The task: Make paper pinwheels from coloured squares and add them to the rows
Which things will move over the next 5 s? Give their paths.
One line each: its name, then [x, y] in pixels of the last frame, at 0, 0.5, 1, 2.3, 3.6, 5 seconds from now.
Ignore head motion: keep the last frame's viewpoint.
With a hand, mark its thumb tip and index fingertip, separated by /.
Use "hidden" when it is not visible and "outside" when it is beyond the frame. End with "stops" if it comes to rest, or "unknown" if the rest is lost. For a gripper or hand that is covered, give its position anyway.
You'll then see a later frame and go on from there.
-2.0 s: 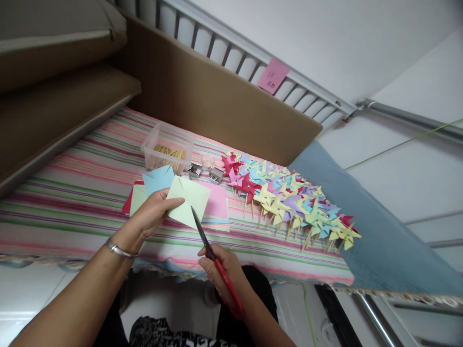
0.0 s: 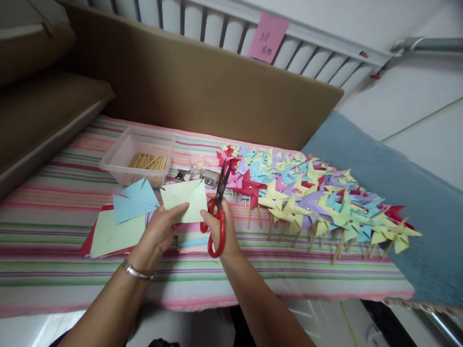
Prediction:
light green paper square (pinwheel): [184, 201] [159, 196] [144, 195] [149, 197] [200, 209] [147, 199]
red-handled scissors: [218, 207] [203, 231] [195, 241] [194, 242] [231, 208] [195, 244]
left hand: [191, 203]/[188, 199] [165, 197]/[164, 190] [149, 196]/[150, 190] [153, 199]/[154, 191] [199, 208]/[201, 205] [154, 200]/[154, 195]
right hand: [202, 209]/[207, 197] [188, 236]/[187, 228] [178, 249]/[182, 250] [175, 249]/[180, 252] [216, 210]/[220, 197] [177, 251]/[181, 251]

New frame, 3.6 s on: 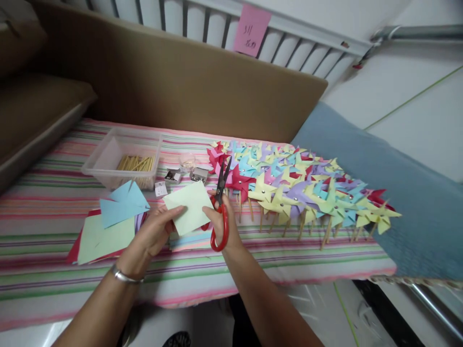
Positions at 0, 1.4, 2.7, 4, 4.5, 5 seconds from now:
light green paper square (pinwheel): [189, 207] [134, 201] hidden [178, 205] [141, 201] [138, 200]
red-handled scissors: [220, 203] [186, 241] [185, 241] [209, 208] [192, 233] [188, 236]
left hand: [187, 206]/[189, 203] [140, 202]/[142, 196] unknown
right hand: [204, 207]/[208, 194] [166, 250]/[172, 250] [182, 255]/[176, 245] [194, 214]/[198, 202] [177, 238]/[177, 239] [172, 244]/[174, 247]

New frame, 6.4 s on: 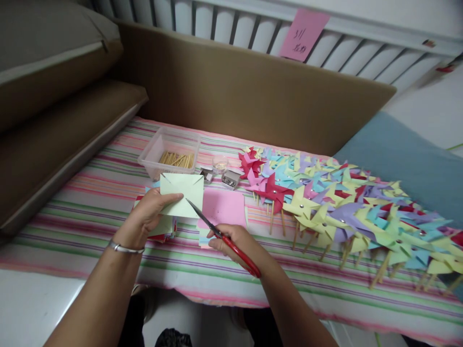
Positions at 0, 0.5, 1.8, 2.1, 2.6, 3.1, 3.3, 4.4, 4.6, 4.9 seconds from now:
light green paper square (pinwheel): [182, 195] [182, 195] [197, 275] outside outside outside outside outside outside outside
red-handled scissors: [223, 237] [223, 237] [268, 262] stops
left hand: [187, 196]/[186, 189] [188, 197]/[186, 189] [192, 287]/[193, 257] outside/[236, 334] outside outside outside unknown
right hand: [209, 243]/[209, 243] [208, 243]/[209, 244] [245, 278]/[234, 265] outside/[235, 320] outside unknown

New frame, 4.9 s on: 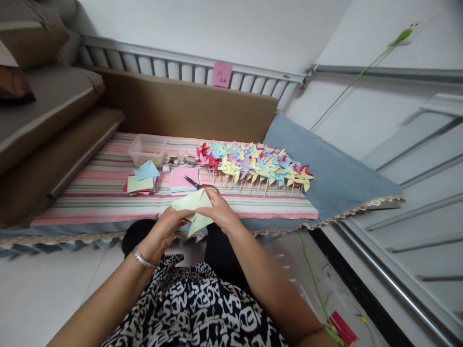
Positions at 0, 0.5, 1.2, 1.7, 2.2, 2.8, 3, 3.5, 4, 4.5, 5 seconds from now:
light green paper square (pinwheel): [195, 209] [193, 204] [195, 206] [202, 212] [201, 212] [206, 216] [206, 221] [211, 216] [205, 208] [197, 205] [202, 209]
left hand: [196, 210]/[195, 206] [194, 207]/[190, 208] [196, 210]/[194, 209] [205, 215]/[203, 214] [206, 217]/[205, 214] [204, 221]/[205, 219] [208, 226]/[208, 226] [204, 211]/[204, 207] [207, 209]/[206, 207] [198, 204]/[194, 204] [203, 209]/[201, 207]
right hand: [197, 209]/[198, 191] [197, 202]/[201, 190] [204, 222]/[201, 222] [209, 219]/[208, 220] [208, 217]/[208, 220] [209, 216]/[208, 191] [207, 223]/[199, 195] [209, 214]/[209, 189] [205, 206]/[214, 185] [214, 222]/[204, 212] [208, 215]/[205, 216]

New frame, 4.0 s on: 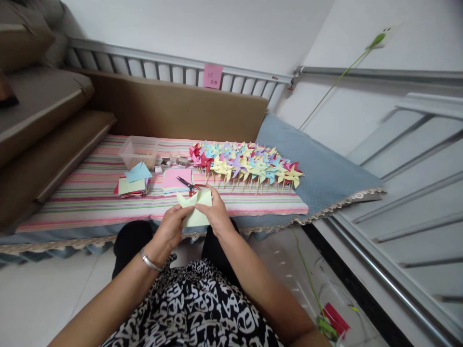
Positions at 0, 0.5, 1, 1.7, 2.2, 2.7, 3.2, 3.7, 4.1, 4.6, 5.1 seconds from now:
light green paper square (pinwheel): [195, 206] [186, 203] [191, 207] [192, 210] [193, 211] [193, 217] [195, 213] [191, 206] [172, 185] [168, 162] [168, 165]
left hand: [196, 207]/[196, 205] [188, 203]/[184, 203] [193, 207]/[191, 205] [196, 212]/[196, 211] [198, 215]/[195, 214] [194, 217]/[193, 216] [194, 210]/[191, 202] [195, 205]/[193, 205] [174, 183]/[168, 186] [169, 162]/[166, 163] [169, 164]/[167, 165]
right hand: [195, 204]/[204, 184] [204, 219]/[193, 210] [197, 213]/[194, 214] [198, 213]/[197, 214] [198, 213]/[197, 214] [196, 214]/[191, 196] [197, 211]/[194, 193] [192, 204]/[195, 187] [187, 188]/[187, 174] [180, 164]/[173, 162] [177, 168]/[171, 166]

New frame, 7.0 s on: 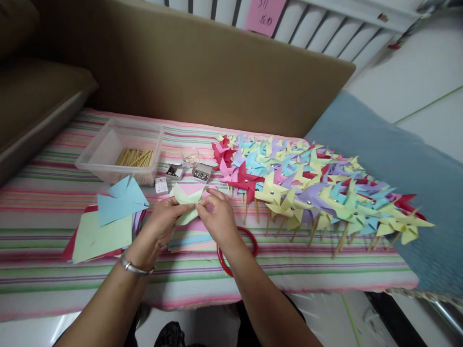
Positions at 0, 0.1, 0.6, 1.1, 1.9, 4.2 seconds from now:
light green paper square (pinwheel): [187, 203] [187, 203] [191, 203] [172, 193] [19, 177] hidden
left hand: [199, 205]/[196, 199] [199, 205]/[196, 199] [197, 203]/[197, 199] [173, 193]/[172, 189] [36, 179]/[23, 177] unknown
right hand: [197, 205]/[198, 209] [197, 205]/[198, 209] [195, 206]/[194, 203] [194, 205]/[193, 200] [169, 173]/[172, 174] [189, 196]/[188, 197]

